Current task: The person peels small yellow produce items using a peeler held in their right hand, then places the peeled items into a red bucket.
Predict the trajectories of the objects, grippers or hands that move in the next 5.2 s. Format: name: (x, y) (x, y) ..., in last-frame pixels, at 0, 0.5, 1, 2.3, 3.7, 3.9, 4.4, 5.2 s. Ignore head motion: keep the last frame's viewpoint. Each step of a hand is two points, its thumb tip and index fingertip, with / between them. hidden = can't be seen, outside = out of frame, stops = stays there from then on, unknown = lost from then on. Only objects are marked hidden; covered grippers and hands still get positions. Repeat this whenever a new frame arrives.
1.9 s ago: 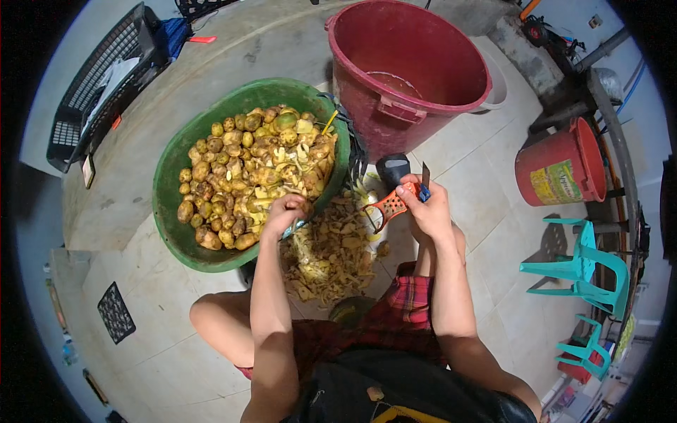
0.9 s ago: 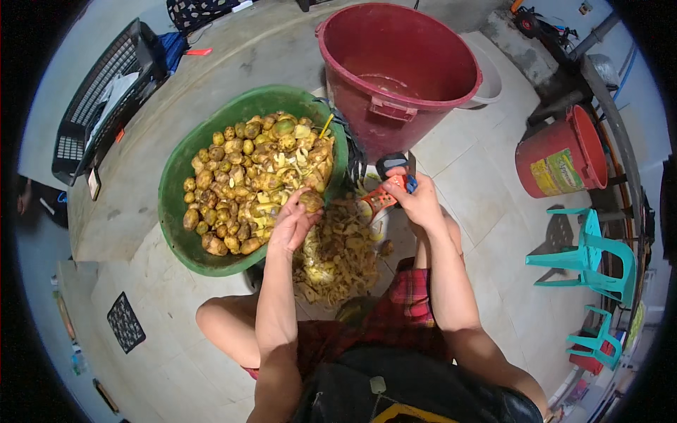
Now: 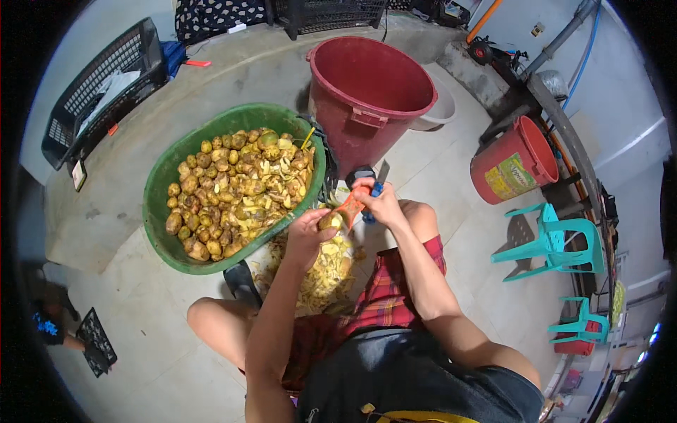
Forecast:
left hand: (335, 232)/(330, 210) (338, 229)/(336, 210) (337, 228)/(335, 210) (336, 230)/(333, 208) (331, 226)/(335, 209) (334, 227)/(339, 209) (332, 227)/(331, 208) (322, 223)/(327, 206)

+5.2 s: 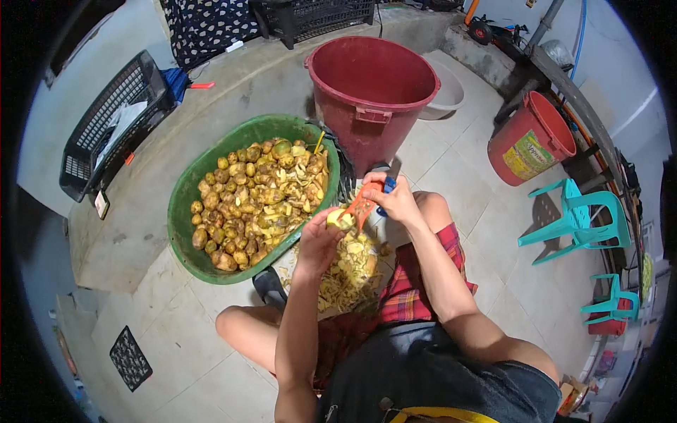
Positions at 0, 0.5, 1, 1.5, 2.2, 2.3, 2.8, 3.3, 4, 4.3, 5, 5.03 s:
orange peeler: (363, 204) (357, 203) (346, 204) (350, 203) (346, 206) (351, 195) (350, 197) (380, 189) (397, 181) (384, 189) stops
blue-handled knife: (390, 183) (385, 183) (371, 179) (380, 180) (371, 183) (380, 174) (382, 178) (412, 172) (422, 164) (409, 169) stops
small round potato: (340, 220) (317, 227) (330, 229) (306, 216) (331, 226) (327, 225) (326, 227) (331, 231) (313, 229) (273, 185) (290, 203) (293, 201)
left hand: (333, 224)/(337, 208) (310, 217)/(318, 219) (319, 220)/(325, 224) (292, 208)/(306, 211) (320, 216)/(327, 223) (315, 216)/(326, 220) (314, 220)/(325, 229) (324, 218)/(337, 226) (314, 218)/(313, 213) (276, 185)/(276, 185) (297, 184)/(292, 183) (298, 183)/(293, 181)
right hand: (363, 194)/(366, 186) (358, 191)/(362, 186) (347, 191)/(350, 185) (355, 188)/(359, 181) (347, 193)/(350, 184) (355, 183)/(358, 176) (359, 183)/(362, 175) (387, 175)/(389, 169) (404, 158)/(401, 161) (387, 171)/(390, 170) stops

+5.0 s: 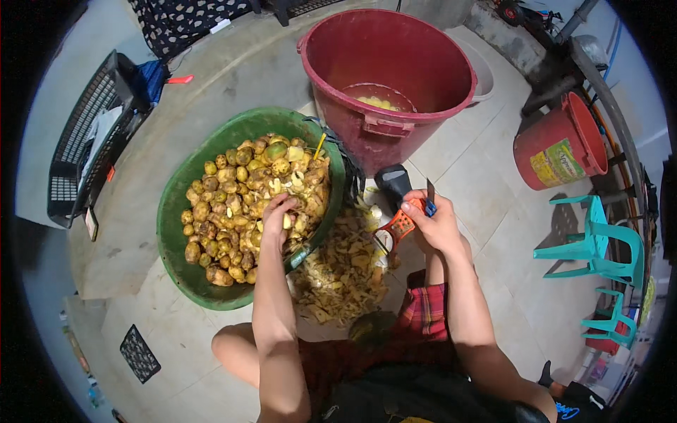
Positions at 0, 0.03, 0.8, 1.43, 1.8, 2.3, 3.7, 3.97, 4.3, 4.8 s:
orange peeler: (397, 227) (397, 227) (356, 252) (356, 259) (353, 262) (358, 251) (362, 240) (348, 247) (353, 249) (351, 262)
blue-handled knife: (429, 204) (429, 205) (388, 232) (386, 237) (385, 238) (389, 227) (397, 217) (380, 220) (389, 224) (388, 233)
small round potato: (287, 221) (288, 221) (328, 301) (325, 305) (317, 284) (317, 290) (311, 288) (315, 299) (307, 292) (305, 297)
oval potato: (293, 204) (295, 203) (335, 275) (334, 280) (336, 276) (338, 277) (342, 268) (319, 266) (323, 273) (323, 284)
left hand: (294, 199)/(288, 195) (294, 200)/(289, 195) (333, 288)/(339, 260) (338, 291)/(343, 269) (343, 290)/(336, 264) (339, 294)/(336, 266) (332, 284)/(328, 265) (315, 282)/(317, 258) (327, 290)/(316, 255) (333, 307)/(324, 267)
right hand: (405, 206)/(408, 201) (404, 207)/(407, 202) (360, 240)/(362, 231) (358, 246)/(359, 239) (357, 246)/(360, 237) (365, 233)/(367, 226) (365, 227)/(370, 221) (352, 231)/(355, 225) (357, 234)/(358, 228) (355, 243)/(356, 234)

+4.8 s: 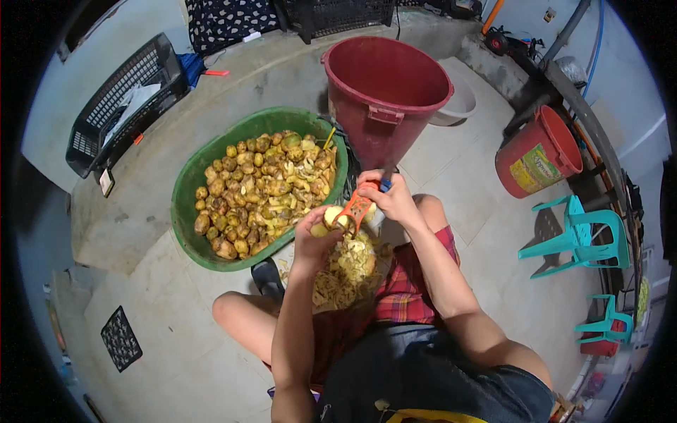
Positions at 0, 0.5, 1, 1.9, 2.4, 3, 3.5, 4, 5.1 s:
orange peeler: (358, 206) (361, 196) (363, 193) (356, 200) (358, 203) (364, 204) (362, 194) (359, 200) (356, 203)
left hand: (344, 233)/(335, 208) (329, 227)/(332, 206) (332, 230)/(333, 205) (333, 224)/(335, 203) (339, 229)/(340, 207) (344, 236)/(343, 212) (328, 218)/(335, 203) (339, 224)/(331, 198) (338, 230)/(334, 206)
right hand: (361, 188)/(362, 184) (362, 183)/(364, 179) (366, 179)/(368, 174) (359, 182)/(363, 178) (362, 184)/(365, 180) (367, 182)/(369, 179) (364, 175)/(367, 174) stops

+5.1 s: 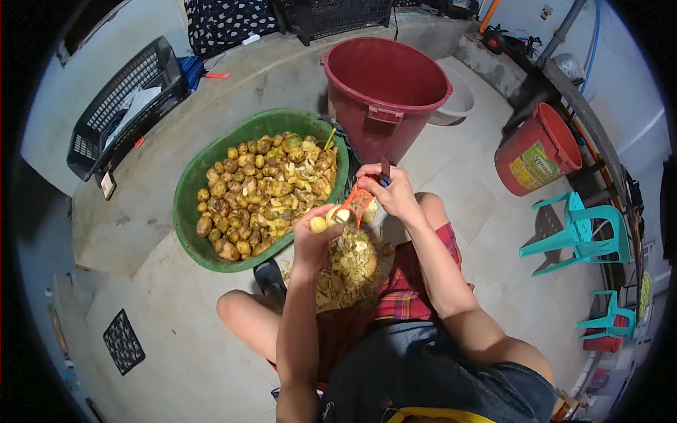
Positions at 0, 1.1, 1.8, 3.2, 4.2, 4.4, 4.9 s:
orange peeler: (358, 201) (362, 190) (354, 195) (357, 189) (347, 210) (343, 213) (364, 202)
blue-handled knife: (384, 178) (394, 175) (387, 184) (388, 179) (374, 194) (371, 194) (394, 187)
small round potato: (317, 224) (325, 233) (331, 233) (331, 241) (331, 245) (330, 244) (328, 241)
oval potato: (337, 217) (328, 211) (331, 207) (324, 225) (328, 227) (327, 228) (316, 217)
left hand: (341, 228)/(336, 205) (325, 217)/(332, 200) (319, 216)/(330, 203) (305, 215)/(316, 217) (313, 214)/(322, 218) (312, 215)/(322, 219) (331, 211)/(318, 204)
right hand: (363, 178)/(364, 175) (370, 172)/(370, 169) (365, 179)/(368, 174) (366, 180)/(366, 176) (363, 189)/(363, 184) (356, 191)/(357, 184) (371, 188)/(373, 184)

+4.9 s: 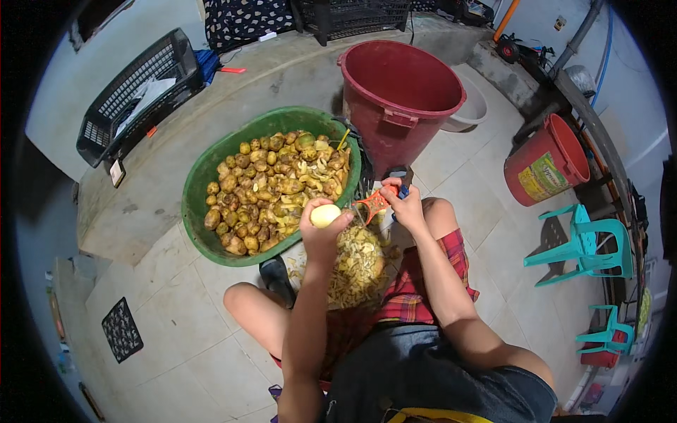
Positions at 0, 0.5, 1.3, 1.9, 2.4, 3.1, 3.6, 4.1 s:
orange peeler: (373, 203) (373, 208) (376, 200) (382, 197) (396, 193) (429, 180) (433, 184) (396, 200)
blue-handled knife: (404, 189) (402, 194) (407, 178) (412, 182) (426, 173) (442, 175) (447, 173) (414, 178)
small round potato: (336, 240) (334, 237) hidden hidden (344, 242) (389, 214) hidden hidden
oval potato: (325, 216) (318, 214) (353, 225) (349, 228) (336, 219) (391, 202) (371, 90) hidden
left hand: (341, 210)/(328, 203) (338, 210)/(330, 207) (358, 226)/(352, 219) (361, 231)/(356, 227) (325, 207)/(351, 215) (389, 188)/(395, 195) (374, 140)/(376, 141) (285, 197)/(283, 180)
right hand: (381, 189)/(383, 185) (380, 194)/(382, 192) (379, 185)/(382, 182) (389, 184)/(391, 180) (403, 172)/(403, 171) (435, 161)/(424, 164) (435, 163)/(427, 167) (396, 184)/(397, 183)

